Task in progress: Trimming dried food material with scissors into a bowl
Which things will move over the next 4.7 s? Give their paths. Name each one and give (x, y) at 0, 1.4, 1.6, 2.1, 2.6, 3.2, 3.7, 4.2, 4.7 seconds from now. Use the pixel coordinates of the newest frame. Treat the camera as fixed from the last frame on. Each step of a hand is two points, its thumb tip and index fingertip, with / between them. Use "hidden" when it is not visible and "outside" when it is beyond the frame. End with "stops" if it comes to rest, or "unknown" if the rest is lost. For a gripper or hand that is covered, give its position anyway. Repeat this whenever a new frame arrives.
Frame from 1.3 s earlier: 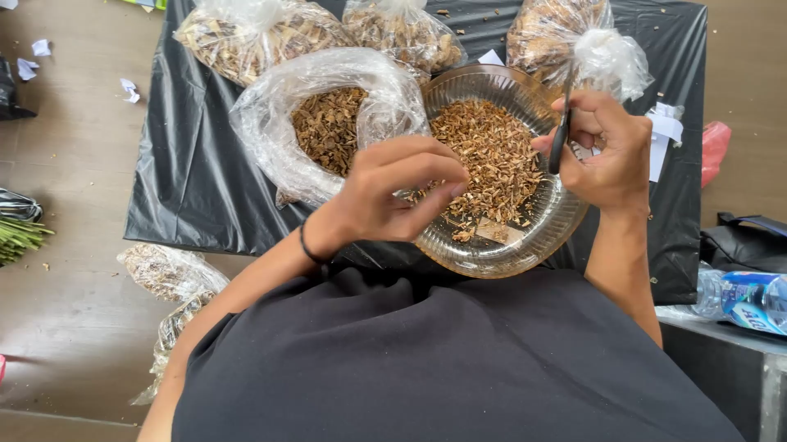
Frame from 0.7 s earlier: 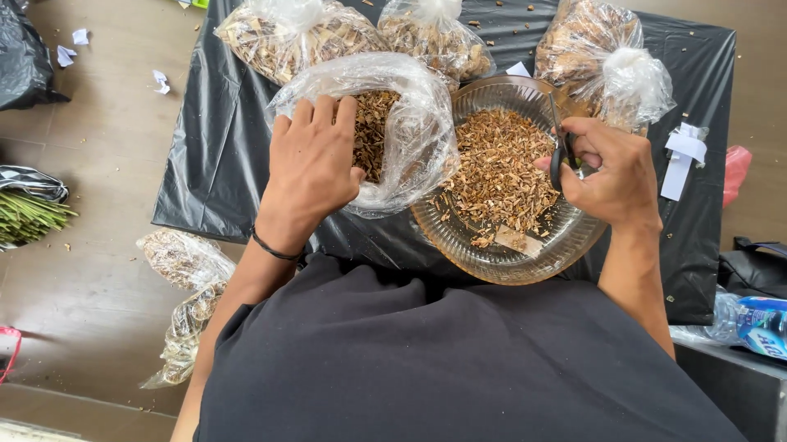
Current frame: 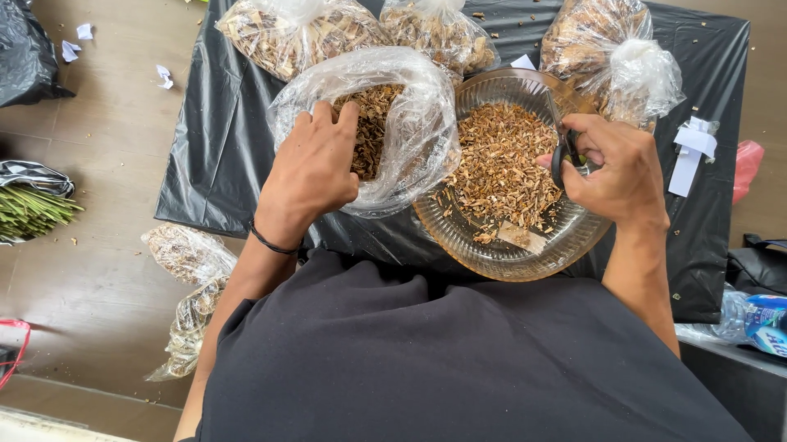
left hand: (331, 169)/(347, 129) (356, 117)/(348, 97) (354, 152)/(346, 130) (366, 141)/(351, 130) (343, 122)/(363, 116) (354, 125)/(358, 76) (336, 161)/(323, 142) (319, 169)/(324, 149) (322, 178)/(329, 160)

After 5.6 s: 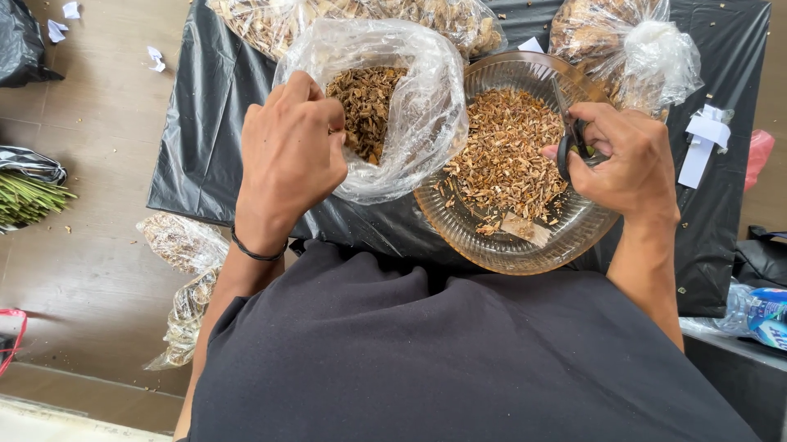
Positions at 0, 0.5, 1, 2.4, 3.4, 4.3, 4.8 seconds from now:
black and green scissors: (569, 125) (569, 125) (568, 127) (552, 149) (571, 154) (520, 172) (521, 178)
open clear plastic bag of dark dried pieces: (373, 109) (369, 125) stops
left hand: (334, 137)/(335, 133) (347, 153)/(353, 91) (360, 122)/(354, 96) (331, 84)/(340, 100) (319, 135)/(319, 142) (345, 124)/(332, 114) (347, 122)/(342, 141)
right hand: (540, 147)/(568, 122) (540, 145)/(569, 122) (540, 148)/(567, 124) (530, 171)/(548, 139) (588, 172)/(571, 142) (529, 200)/(546, 166) (530, 201)/(542, 170)

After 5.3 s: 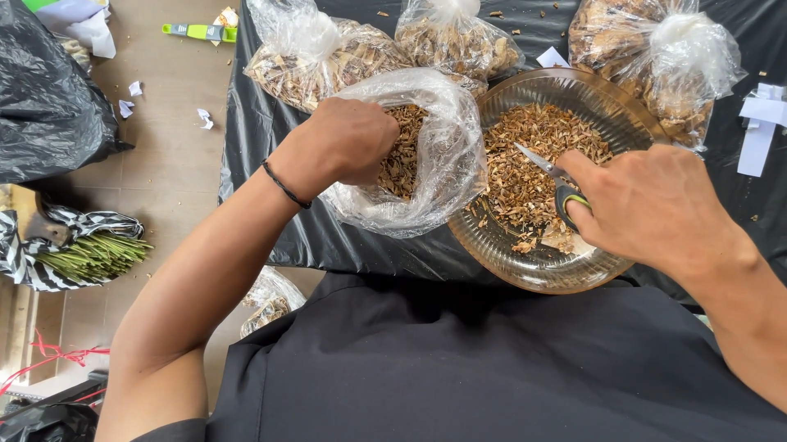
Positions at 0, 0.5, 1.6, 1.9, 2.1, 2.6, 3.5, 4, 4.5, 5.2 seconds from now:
black and green scissors: (559, 179) (561, 181) (562, 176) (563, 177) (565, 174) (567, 173) (593, 162) (599, 138) (592, 137) (552, 183)
small brown dried piece: hidden hidden hidden hidden hidden hidden hidden hidden (549, 163) (529, 157)
left hand: (357, 149)/(362, 158) (355, 165)/(357, 175) (384, 153)/(369, 152) (399, 167)/(383, 152) (375, 152)/(382, 163) (364, 151)/(372, 163) (466, 142)/(481, 142) (538, 154)/(567, 159) (534, 169)/(553, 152) (523, 158)/(516, 152)
right hand: (573, 201)/(582, 169) (576, 206)/(588, 173) (576, 200)/(578, 162) (580, 200)/(577, 160) (579, 198)/(578, 158) (582, 195)/(581, 157) (571, 193)/(577, 173) (565, 172)/(575, 140) (557, 172)/(575, 133) (534, 202)/(526, 188)

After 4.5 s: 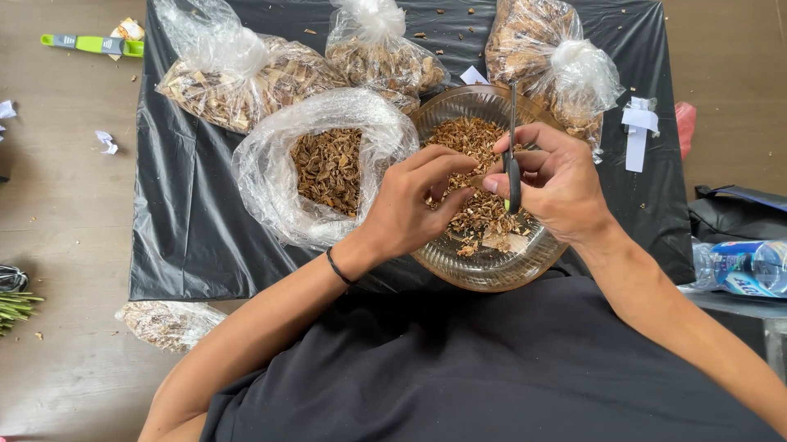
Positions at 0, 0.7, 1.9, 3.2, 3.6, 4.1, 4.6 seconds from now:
black and green scissors: (510, 152) (481, 195) (475, 199) stops
small brown dried piece: (477, 178) (459, 173) (457, 181) stops
left hand: (464, 184)/(479, 168) (454, 175)/(447, 169) (449, 179)/(453, 178) (444, 173)/(447, 180) (450, 176)/(448, 183) (448, 178)/(450, 184) (447, 182)/(452, 186)
right hand: (484, 185)/(496, 149) (468, 214)/(459, 202) (466, 218)/(462, 211) (464, 219)/(460, 212) stops

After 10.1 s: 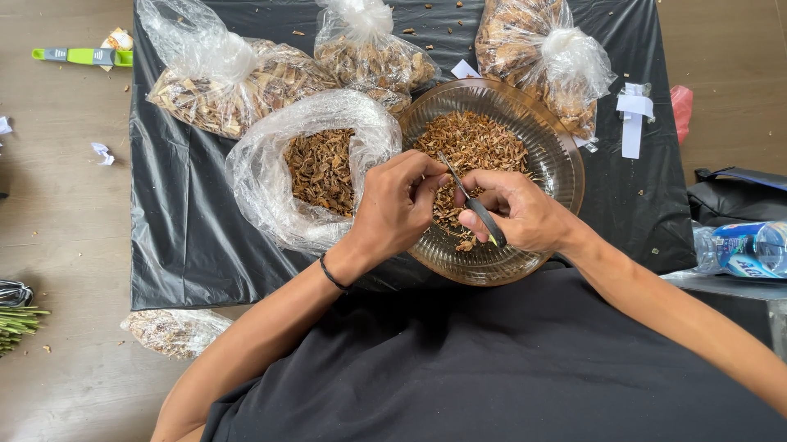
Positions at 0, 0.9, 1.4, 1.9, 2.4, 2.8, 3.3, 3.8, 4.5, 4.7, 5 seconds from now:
black and green scissors: (469, 196) (472, 196) (469, 199) (469, 197) (473, 199) (470, 201) (469, 202) (471, 195) (483, 182) (480, 179) (476, 180)
left hand: (441, 172)/(447, 178) (442, 172)/(448, 176) (441, 173)/(445, 177) (438, 172)/(445, 182) (437, 171)/(446, 178) (441, 173)/(448, 181) (438, 174)/(448, 186) (436, 168)/(443, 176) (458, 215)/(465, 212) (381, 155)/(377, 157) (293, 162)/(311, 159)
right hand: (458, 216)/(450, 210) (463, 215)/(451, 208) (460, 220)/(454, 213) (460, 217)/(454, 213) (464, 216)/(453, 213) (460, 219)/(453, 217) (461, 220)/(455, 216) (460, 213)/(455, 208) (466, 201)/(466, 182) (468, 200)/(469, 184) (463, 204)/(461, 181)

